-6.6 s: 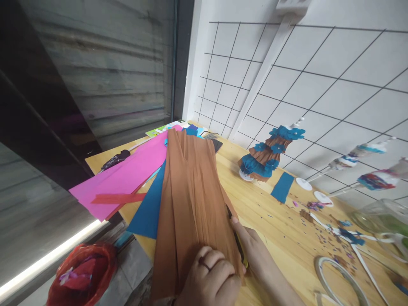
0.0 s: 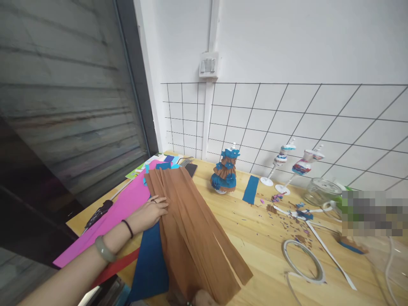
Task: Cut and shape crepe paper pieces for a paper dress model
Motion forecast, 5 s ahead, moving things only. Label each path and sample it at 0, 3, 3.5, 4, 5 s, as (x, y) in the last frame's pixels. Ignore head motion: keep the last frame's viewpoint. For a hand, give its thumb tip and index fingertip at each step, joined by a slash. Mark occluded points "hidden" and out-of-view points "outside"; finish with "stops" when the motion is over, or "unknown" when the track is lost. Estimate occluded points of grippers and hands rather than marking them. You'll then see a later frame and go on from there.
brown crepe paper sheet: (191, 229) (225, 259) (219, 253) (215, 251) (220, 241)
yellow-handled thread snips: hidden (259, 290) (256, 287) (252, 270) (246, 241)
left hand: (161, 213)/(169, 216) (228, 258)/(225, 237) (237, 249)/(237, 236) (236, 249)/(231, 242) (232, 222)/(228, 222)

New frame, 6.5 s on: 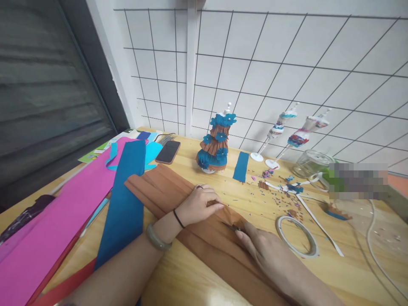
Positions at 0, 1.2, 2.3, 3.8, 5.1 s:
yellow-handled thread snips: (237, 229) (235, 226) (230, 223) (225, 221) (255, 252)
right hand: (240, 232)/(240, 240) (239, 231)/(241, 240) (234, 227)/(239, 240) (228, 223)/(234, 234) (246, 262)/(243, 244)

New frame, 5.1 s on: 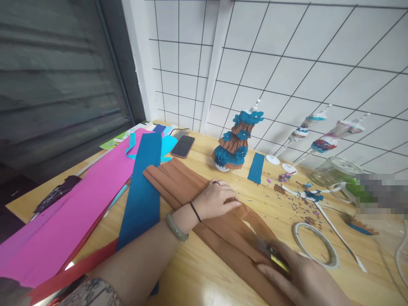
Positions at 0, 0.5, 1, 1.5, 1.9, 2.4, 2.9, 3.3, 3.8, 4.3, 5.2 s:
brown crepe paper sheet: (221, 228) (230, 238) (260, 274) (268, 277) (272, 279) (267, 274) (255, 268) (257, 267) (255, 257) (259, 261) (258, 263)
yellow-handled thread snips: (271, 253) (332, 299) outside (345, 256) (334, 228) (320, 191) (262, 180) (310, 234) (315, 288) (281, 297) (279, 296)
white tape roll: (315, 244) (315, 244) (315, 244) (332, 236) (318, 208) (299, 172) (252, 171) stops
left hand: (241, 205)/(238, 204) (238, 209)/(228, 200) (255, 259)/(240, 235) (263, 285)/(265, 250) (264, 283)/(264, 247) (264, 288)/(258, 250) (265, 279)/(251, 248) (256, 264)/(242, 236) (242, 240)/(235, 221) (268, 237)/(270, 236) (255, 245)/(268, 234)

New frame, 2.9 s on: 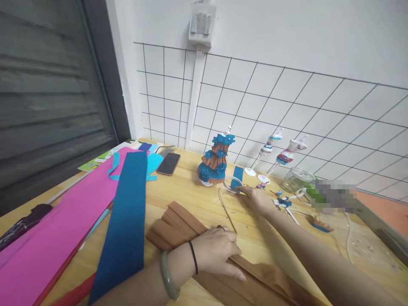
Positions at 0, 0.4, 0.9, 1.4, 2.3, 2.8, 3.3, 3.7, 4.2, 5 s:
brown crepe paper sheet: (241, 281) (243, 280) (241, 270) (245, 274) (244, 275) (245, 272) (243, 271) (240, 269) (237, 269) (236, 269)
yellow-handled thread snips: (242, 192) (283, 239) (291, 290) outside outside (274, 297) (285, 284) (267, 271) (261, 267) (264, 269)
left hand: (250, 290)/(237, 261) (242, 276)/(228, 250) (228, 254)/(221, 236) (250, 246)/(252, 246) (239, 257)/(249, 244) (242, 252)/(234, 255) (241, 246)/(232, 251) (240, 246)/(236, 251) (241, 247)/(241, 250) (244, 250)/(243, 251)
right hand: (241, 194)/(234, 190) (272, 237)/(266, 232) (290, 289)/(271, 267) (281, 305)/(261, 287) (278, 305)/(259, 287) outside/(267, 287) (291, 291)/(294, 297) (271, 274)/(278, 275) (266, 270)/(266, 272) (270, 271)/(273, 280)

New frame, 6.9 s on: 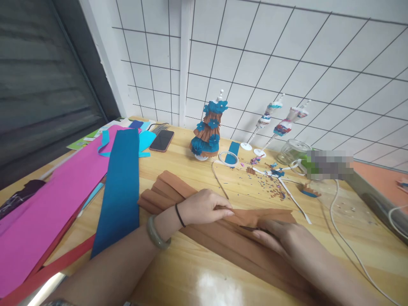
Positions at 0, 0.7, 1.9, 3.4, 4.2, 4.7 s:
yellow-handled thread snips: (251, 229) (252, 228) (243, 227) (239, 225) stops
right hand: (255, 231)/(258, 240) (254, 231)/(261, 242) (246, 229)/(249, 232) (242, 227)/(246, 231) (240, 227)/(242, 229) (238, 226)/(242, 230)

